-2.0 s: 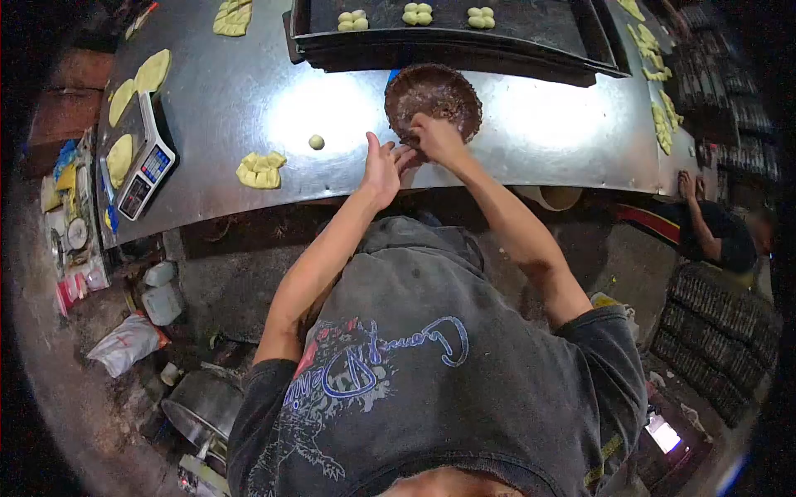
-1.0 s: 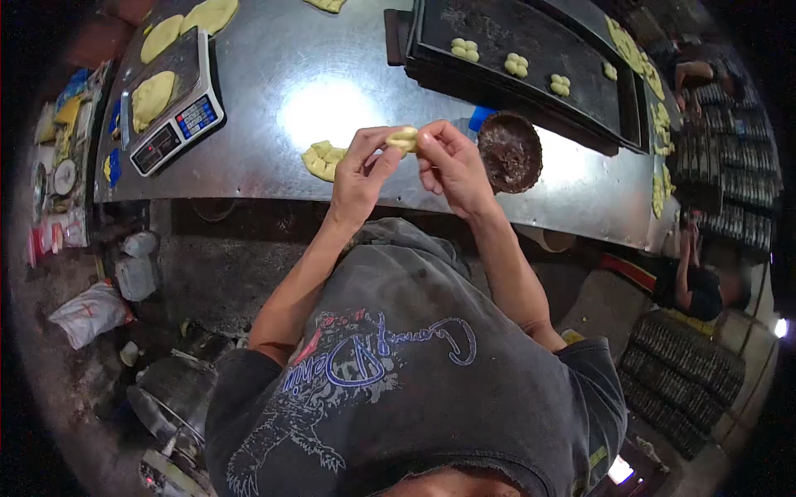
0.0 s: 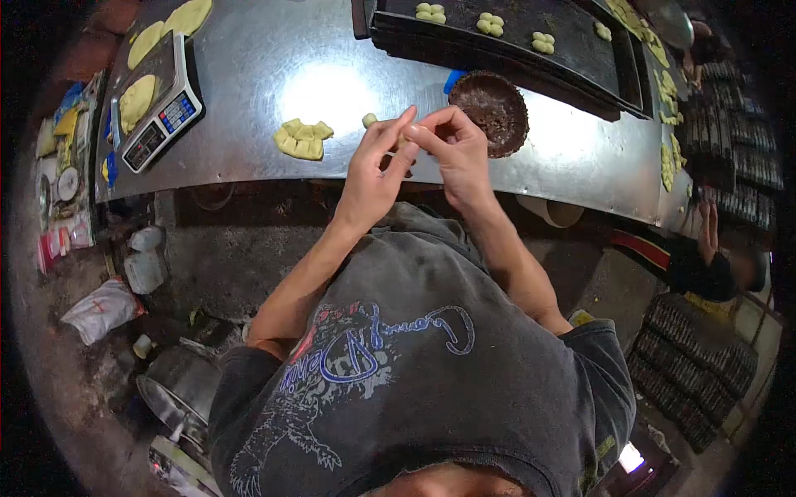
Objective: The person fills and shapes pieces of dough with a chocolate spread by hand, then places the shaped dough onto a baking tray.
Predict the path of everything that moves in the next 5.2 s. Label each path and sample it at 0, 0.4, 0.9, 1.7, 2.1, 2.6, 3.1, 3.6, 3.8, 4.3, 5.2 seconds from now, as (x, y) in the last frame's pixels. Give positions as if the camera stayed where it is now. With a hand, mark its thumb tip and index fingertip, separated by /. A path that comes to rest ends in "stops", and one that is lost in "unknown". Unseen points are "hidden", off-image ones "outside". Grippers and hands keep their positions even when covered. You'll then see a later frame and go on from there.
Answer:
small yellow dough ball: (405, 139) (395, 164) (355, 158) hidden hidden hidden (372, 127) stops
small yellow dough ball: hidden hidden hidden hidden (353, 146) (382, 104) (471, 160) (464, 111) (460, 112) (513, 109) (493, 101)
left hand: (418, 143)/(418, 118) (361, 138)/(413, 155) (307, 139)/(359, 142) (280, 145)/(284, 137) (321, 166)/(313, 152) (356, 64)/(382, 42) (493, 178)/(490, 129) (384, 171)/(384, 156) (381, 154)/(384, 140) (400, 144)/(405, 133) (392, 162)/(392, 147)
right hand: (413, 128)/(416, 128) (396, 157)/(401, 141) (347, 168)/(340, 143) (331, 126)/(322, 108) (364, 142)/(359, 133) (394, 107)/(401, 87) (471, 139)/(467, 139) (460, 112)/(467, 110) (462, 100)/(469, 108) (518, 95)/(521, 100) (489, 101)/(500, 103)

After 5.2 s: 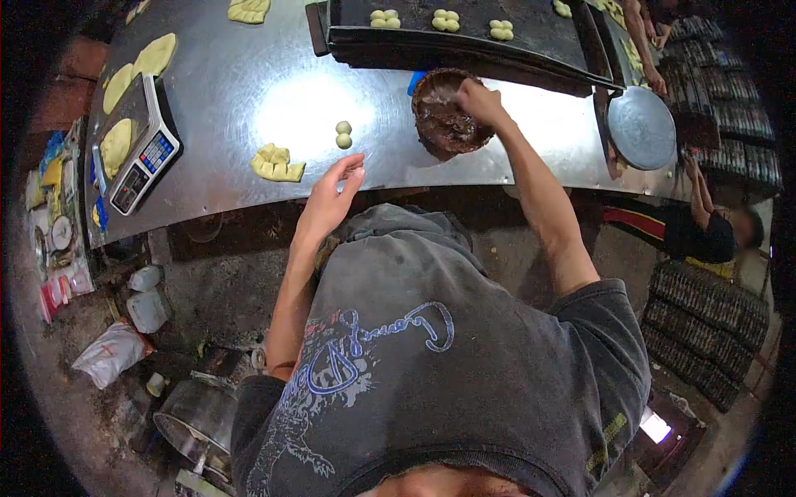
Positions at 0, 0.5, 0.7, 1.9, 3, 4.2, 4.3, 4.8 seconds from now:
small yellow dough ball: (459, 96) (435, 91) (355, 98) (350, 134) (321, 176) (358, 137) stops
small yellow dough ball: hidden hidden hidden hidden hidden (349, 210) (352, 200) (376, 132)
left hand: (362, 172)/(361, 158) (349, 152)/(352, 133) (341, 130)/(339, 109) (328, 124)/(350, 122) (268, 163)/(300, 158) (292, 202)/(281, 181) (297, 203)/(285, 187) (350, 89)/(362, 63)
right hand: (455, 96)/(466, 97) (458, 65)/(437, 75) (370, 96)/(350, 83) (345, 144)/(350, 130) (305, 187)/(297, 171) (353, 210)/(356, 203) (406, 209)/(413, 204) (378, 141)/(374, 125)

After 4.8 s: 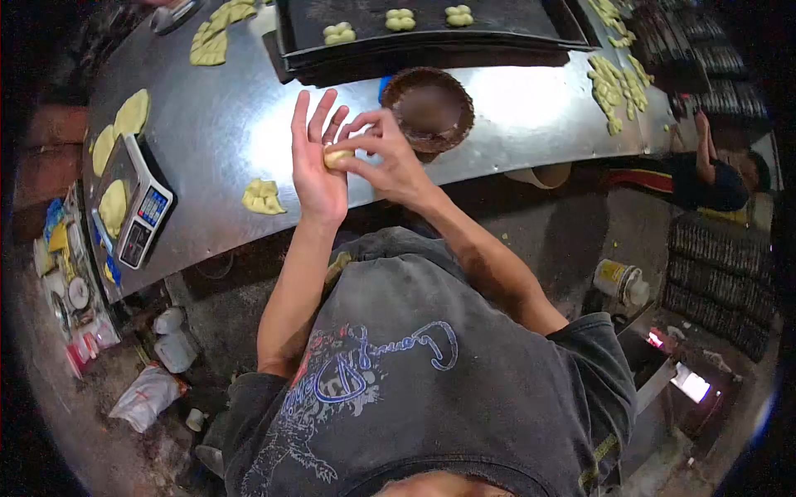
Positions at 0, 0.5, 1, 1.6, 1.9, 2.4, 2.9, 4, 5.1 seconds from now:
small yellow dough ball: (337, 158) (426, 167) (437, 110) (342, 129) (323, 135) (333, 163) (329, 158) (330, 198) hidden
left hand: (299, 124)/(309, 93) (459, 178)/(434, 135) (312, 198)/(324, 185) (308, 175)/(308, 152) (267, 175)/(263, 153) (281, 173)/(287, 174) (283, 173)/(303, 160) (267, 185)/(317, 189) (302, 189)/(288, 173)
right hand: (341, 166)/(335, 151) (436, 149)/(431, 147) (440, 108)/(440, 106) (335, 130)/(309, 125) (284, 170)/(284, 138) (286, 185)/(282, 172) (301, 183)/(315, 173) (296, 202)/(294, 187) (315, 179)/(318, 149)

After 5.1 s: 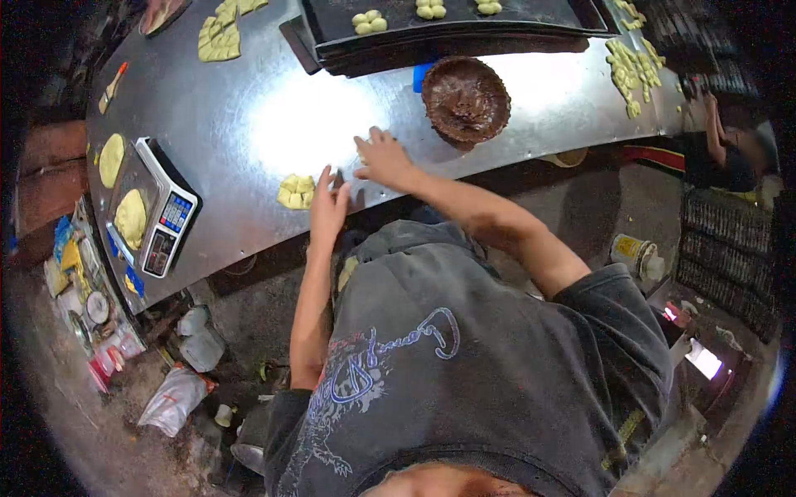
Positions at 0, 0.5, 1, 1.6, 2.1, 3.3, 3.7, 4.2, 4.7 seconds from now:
small yellow dough ball: hidden (473, 60) (524, 0) stops
small yellow dough ball: hidden (474, 67) (508, 31) (531, 8) stops
small yellow dough ball: hidden hidden hidden hidden (357, 152) (458, 122) (465, 93) (381, 127) (331, 178)
left hand: (347, 184)/(328, 167) (351, 212)/(345, 206) (373, 249)/(367, 244) (320, 215)/(307, 206) (309, 203)/(280, 183) (489, 170)/(466, 131) (404, 194)/(402, 184) (382, 165)/(376, 146) (298, 207)/(307, 191)
right hand: (357, 172)/(358, 141) (473, 74)/(462, 56) (513, 1)/outside (343, 175)/(334, 171) (345, 151)/(342, 143) (479, 115)/(473, 112) (477, 94)/(477, 93) (393, 145)/(372, 129) (318, 196)/(316, 195)

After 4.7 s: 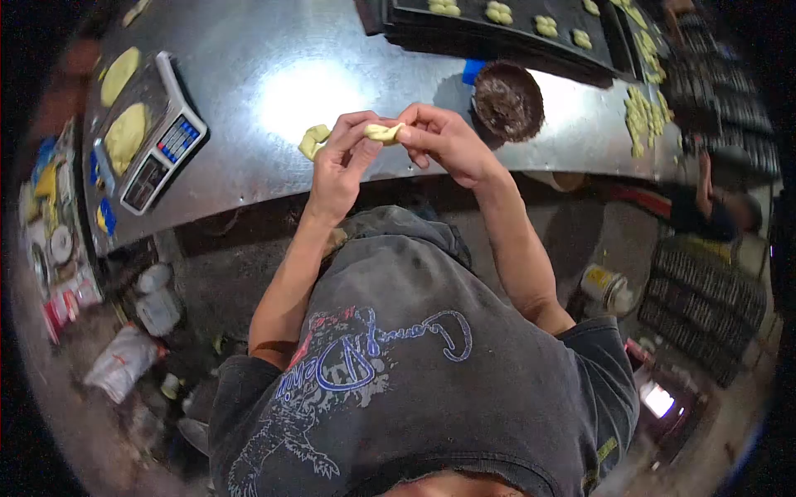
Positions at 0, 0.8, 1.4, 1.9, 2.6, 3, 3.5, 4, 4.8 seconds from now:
small yellow dough ball: (384, 132) (482, 122) (476, 145) (417, 126) (397, 115) stops
small yellow dough ball: hidden hidden hidden hidden (316, 136) (382, 133) (468, 99) (518, 84) (496, 107)
left hand: (379, 137)/(390, 125) (518, 131)/(521, 121) (511, 129)/(525, 141) (404, 123)/(426, 119) (325, 162)/(304, 143) (347, 98)/(360, 90) (555, 144)/(555, 133) (499, 132)/(472, 130) (502, 121)/(489, 105)
right hand: (400, 134)/(391, 135) (523, 129)/(523, 128) (518, 141)/(528, 130) (438, 144)/(434, 123) (316, 137)/(303, 122) (389, 133)/(378, 122) (533, 142)/(522, 127) (522, 90)/(522, 83) (522, 114)/(507, 95)

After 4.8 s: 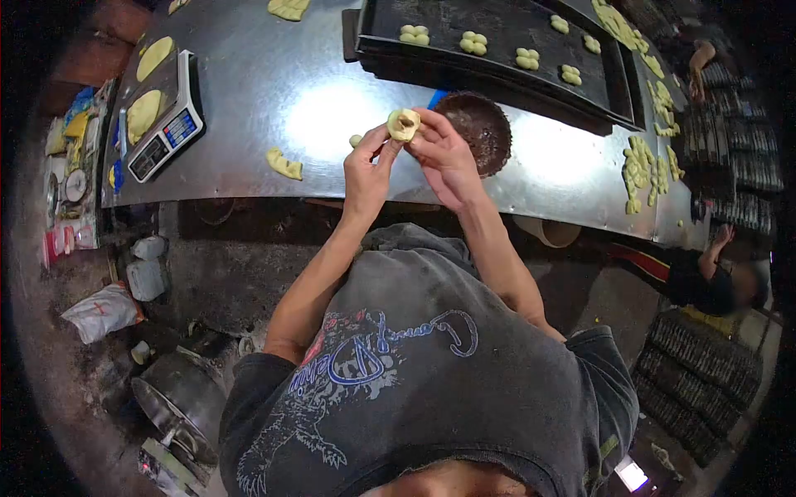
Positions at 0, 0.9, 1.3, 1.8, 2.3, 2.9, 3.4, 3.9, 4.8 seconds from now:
small yellow dough ball: (403, 124) (346, 124) (407, 123) (414, 148) (360, 142) stops
small yellow dough piece: hidden hidden hidden hidden hidden (292, 170) (354, 208) (394, 130) hidden
left hand: (402, 138)/(399, 123) (339, 93)/(353, 119) (412, 115)/(418, 97) (386, 117)/(437, 142) (331, 181)/(335, 175) (267, 174)/(247, 155) (291, 173)/(263, 149) (362, 89)/(385, 67) (428, 148)/(430, 158)
right hand: (420, 128)/(412, 111) (335, 127)/(340, 115) (414, 106)/(418, 106) (419, 129)/(425, 131) (355, 151)/(352, 137) (297, 172)/(298, 156) (354, 201)/(358, 200) (397, 141)/(400, 126) (480, 131)/(480, 120)

